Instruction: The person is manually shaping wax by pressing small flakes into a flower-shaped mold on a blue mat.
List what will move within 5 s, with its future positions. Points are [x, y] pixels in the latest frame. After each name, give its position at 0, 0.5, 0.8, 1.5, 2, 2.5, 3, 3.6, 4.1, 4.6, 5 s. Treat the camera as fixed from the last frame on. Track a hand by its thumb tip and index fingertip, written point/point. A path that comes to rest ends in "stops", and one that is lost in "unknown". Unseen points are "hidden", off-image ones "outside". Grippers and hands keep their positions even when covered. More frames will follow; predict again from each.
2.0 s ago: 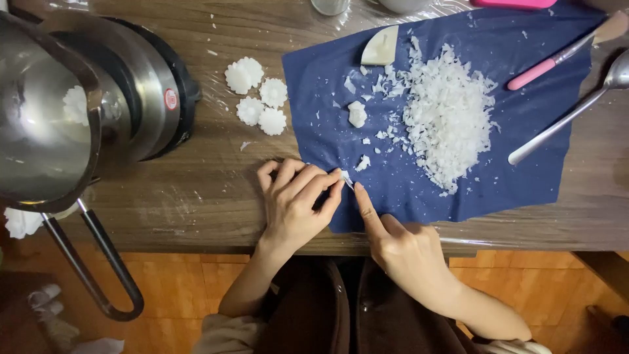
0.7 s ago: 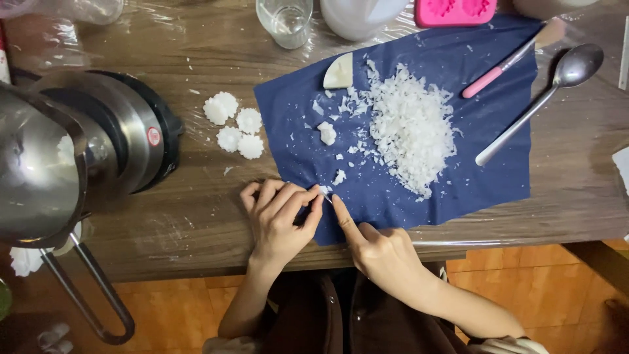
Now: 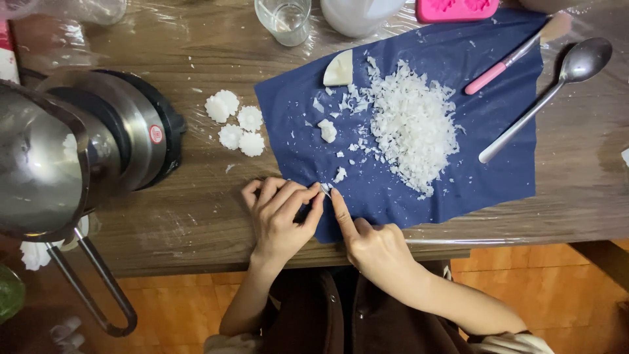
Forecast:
thin metal blade: [327, 193] [329, 190] [329, 187] [330, 188] [331, 186] [333, 184] [331, 181] [346, 189] [370, 177] [332, 194] [333, 193]
small clump of wax shavings: [340, 175] [340, 175] [340, 175] [340, 175] [340, 175] [340, 175] [340, 175] [340, 175] [365, 164] stops
right hand: [363, 227]/[336, 194] [369, 231]/[334, 195] [371, 232]/[335, 195] [365, 225]/[334, 195] [363, 223]/[334, 192] [367, 225]/[336, 191] [356, 224]/[334, 188] [379, 232]/[358, 190] [383, 206]/[377, 178] [360, 227]/[339, 198] [374, 225]/[339, 198]

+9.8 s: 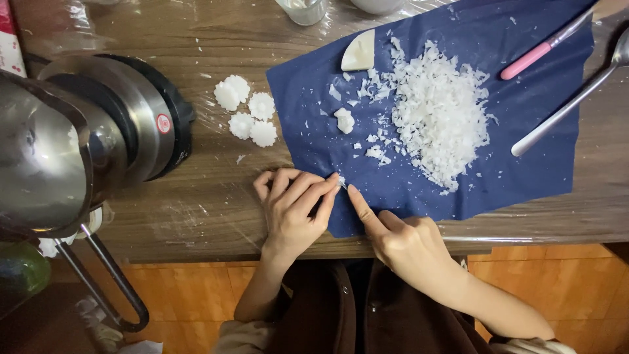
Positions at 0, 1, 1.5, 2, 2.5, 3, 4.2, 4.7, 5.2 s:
right hand: [377, 218]/[354, 192] [386, 224]/[354, 185] [385, 223]/[361, 184] [381, 223]/[353, 196] [383, 220]/[356, 194] [389, 223]/[354, 194] [382, 224]/[357, 196] stops

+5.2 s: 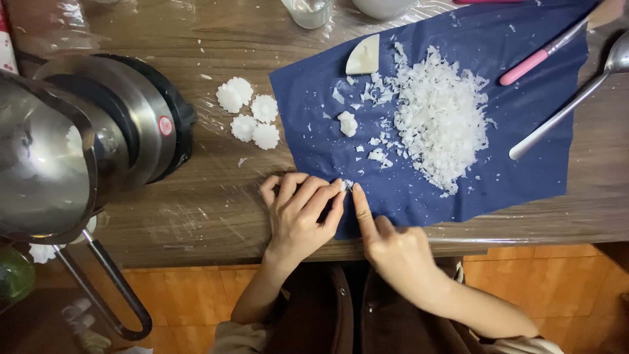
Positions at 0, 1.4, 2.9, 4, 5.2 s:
right hand: [384, 222]/[357, 191] [391, 222]/[354, 190] [397, 217]/[370, 185] [393, 223]/[353, 197] [379, 222]/[355, 197]

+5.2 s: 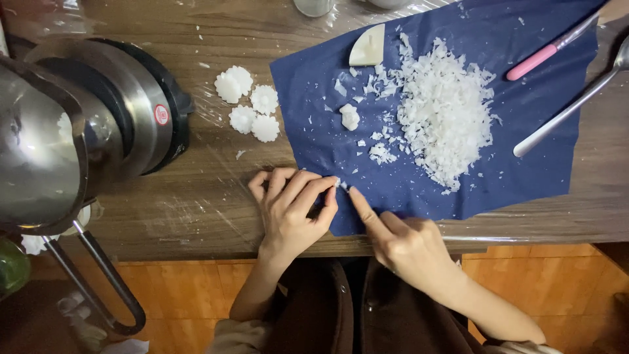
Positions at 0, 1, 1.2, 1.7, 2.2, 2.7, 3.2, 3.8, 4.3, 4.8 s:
left hand: [331, 182]/[335, 182] [334, 177]/[330, 193] [334, 176]/[332, 192] [330, 181]/[338, 181] [333, 180]/[335, 185] [334, 177]/[330, 193] [334, 178]/[331, 191] [332, 183]/[334, 185] [336, 180]/[328, 197] [335, 180]/[329, 198]
right hand: [379, 219]/[355, 193] [382, 224]/[349, 195] [380, 220]/[349, 190] [377, 220]/[358, 187] [379, 218]/[352, 191] [381, 221]/[352, 195] [383, 223]/[352, 191] [386, 214]/[362, 186] [388, 230]/[354, 195] [390, 225]/[349, 192]

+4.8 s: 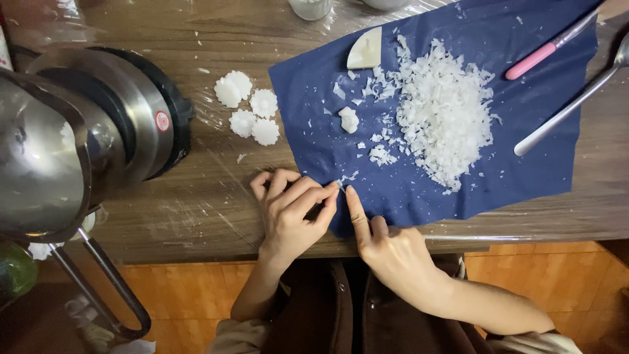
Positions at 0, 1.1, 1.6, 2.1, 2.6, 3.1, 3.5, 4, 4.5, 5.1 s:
thin metal blade: [344, 190] [343, 190] [344, 187] [344, 191] [342, 193] [345, 191] [341, 196] [342, 192] [356, 184] [341, 195]
left hand: [335, 181]/[330, 199] [336, 185]/[332, 195] [337, 188]/[334, 192] [339, 188]/[332, 187] [338, 184]/[336, 186] [337, 186]/[335, 188] [334, 189]/[332, 188] [331, 182]/[332, 196] stops
right hand: [392, 224]/[350, 193] [381, 226]/[354, 192] [386, 219]/[349, 191] [377, 219]/[353, 193] [378, 222]/[353, 195] [380, 219]/[355, 192] [382, 228]/[350, 198] [383, 222]/[350, 194] [390, 217]/[363, 189] [386, 226]/[350, 198]

